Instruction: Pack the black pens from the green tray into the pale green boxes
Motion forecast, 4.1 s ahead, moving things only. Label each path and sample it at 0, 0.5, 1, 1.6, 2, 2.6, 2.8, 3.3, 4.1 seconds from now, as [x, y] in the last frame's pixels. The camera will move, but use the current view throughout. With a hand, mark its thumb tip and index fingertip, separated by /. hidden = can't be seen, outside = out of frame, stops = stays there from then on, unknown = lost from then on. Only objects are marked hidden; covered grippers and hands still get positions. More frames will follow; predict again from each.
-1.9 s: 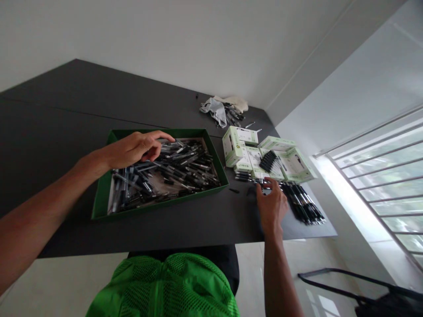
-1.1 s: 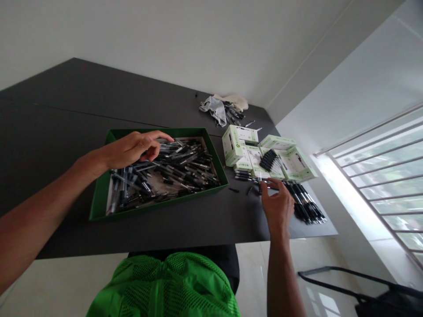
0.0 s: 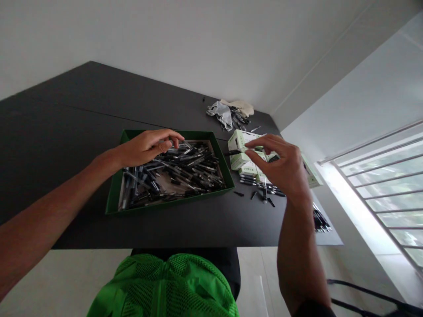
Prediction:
black pen with clear barrel: [238, 151] [164, 126] [160, 121] [162, 122] stops
left hand: [175, 145]/[183, 141] [168, 136]/[170, 143] [165, 130]/[164, 139] stops
right hand: [248, 150]/[244, 147] [177, 127]/[173, 114] [170, 177]/[169, 185] [182, 165]/[180, 172] [168, 165]/[169, 173] [153, 189]/[158, 184] [172, 171]/[174, 174] [149, 184]/[147, 190] unknown

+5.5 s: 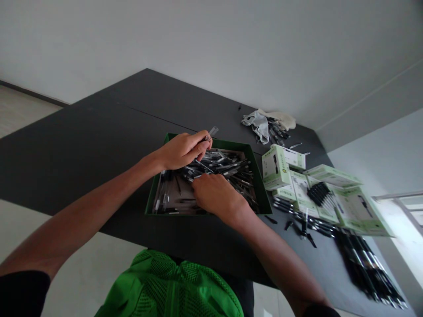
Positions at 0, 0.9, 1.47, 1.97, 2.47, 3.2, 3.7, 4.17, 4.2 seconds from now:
black pen with clear barrel: [210, 136] [210, 134] [210, 141] [209, 156] [212, 141] [210, 161] stops
left hand: [210, 144]/[208, 151] [210, 143]/[208, 150] [212, 147]/[212, 153] [209, 162]/[202, 168] [212, 150]/[209, 156] [208, 167]/[201, 173] stops
right hand: [196, 186]/[194, 191] [231, 164]/[222, 162] [225, 164]/[220, 161] [236, 163]/[224, 167] [233, 166]/[222, 160] [257, 149]/[244, 145] [237, 152]/[229, 154] unknown

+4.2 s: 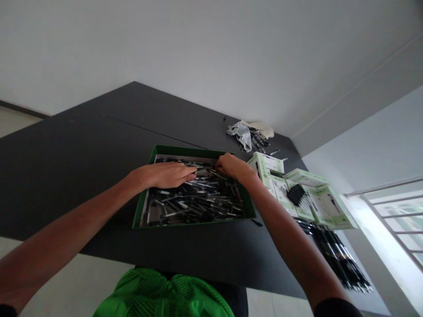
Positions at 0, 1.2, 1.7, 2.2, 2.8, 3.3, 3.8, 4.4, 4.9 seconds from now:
black pen with clear barrel: [197, 171] [199, 168] [204, 162] [200, 159] [197, 159] [196, 159] [198, 158] [282, 182] [300, 229]
left hand: [196, 177]/[189, 182] [198, 175]/[191, 181] [202, 165]/[203, 161] [202, 170]/[202, 166] [203, 168]/[203, 164] [203, 168]/[201, 165] [202, 160]/[199, 157] [195, 159]/[207, 139] [195, 157]/[209, 139]

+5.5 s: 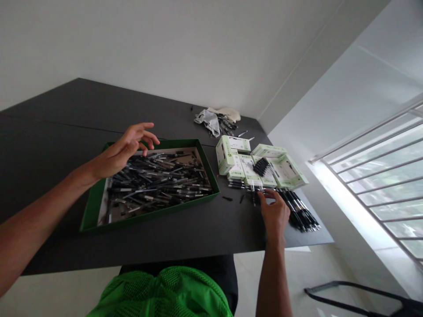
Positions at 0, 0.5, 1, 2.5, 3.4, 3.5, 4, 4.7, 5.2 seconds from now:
clear pen barrel with black grip: hidden hidden [273, 180] [138, 129] [140, 134] stops
left hand: [140, 143]/[156, 127] [139, 143]/[156, 128] [139, 143]/[156, 128] [140, 135]/[147, 143] [143, 140]/[147, 150] stops
right hand: [261, 191]/[263, 191] [261, 191]/[263, 191] [270, 180]/[269, 178] [150, 158]/[147, 165] [174, 163]/[168, 169] [166, 164]/[159, 169] [161, 174]/[150, 182] [161, 180]/[149, 189] [164, 182]/[160, 188]

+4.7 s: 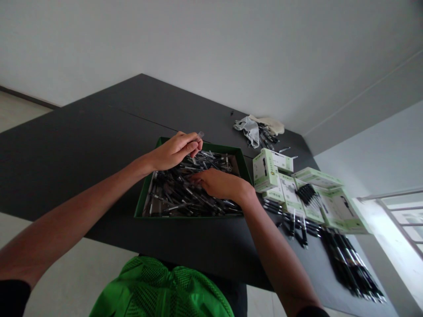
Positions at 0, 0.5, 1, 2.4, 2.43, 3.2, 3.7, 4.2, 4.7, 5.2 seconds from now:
right hand: [202, 183]/[188, 189] [203, 186]/[196, 190] [208, 179]/[203, 178] [202, 184]/[195, 186] [201, 184]/[195, 187] [201, 188]/[192, 189] [198, 189]/[189, 191] [203, 200]/[196, 205] [209, 189]/[205, 191] [180, 203]/[168, 209]

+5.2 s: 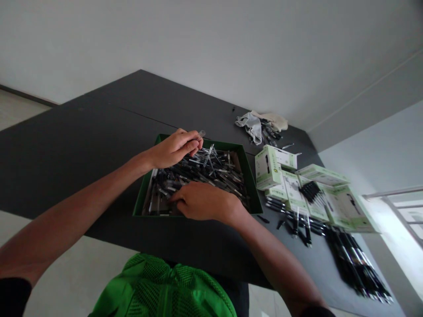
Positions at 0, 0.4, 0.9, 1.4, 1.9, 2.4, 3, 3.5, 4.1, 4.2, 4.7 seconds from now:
clear pen barrel with black grip: [201, 135] [201, 134] [201, 135] [201, 134] [201, 135] [202, 134] [203, 141] [204, 141] [203, 142] [203, 145] [203, 164]
left hand: [204, 143]/[199, 152] [204, 143]/[199, 151] [203, 143]/[199, 152] [203, 142]/[199, 151] [202, 142]/[199, 151] [203, 142]/[198, 152] [204, 148]/[198, 159] [203, 149]/[198, 159] [203, 149]/[198, 159] [203, 151]/[200, 160] [200, 168]/[194, 174]
right hand: [180, 201]/[168, 207] [200, 188]/[196, 189] [199, 183]/[192, 187] [212, 171]/[207, 168] [213, 177]/[200, 181] [216, 170]/[215, 173] [218, 179]/[206, 178] [236, 154]/[222, 153] [220, 174]/[207, 176] [221, 176]/[206, 180] [216, 180]/[203, 186]

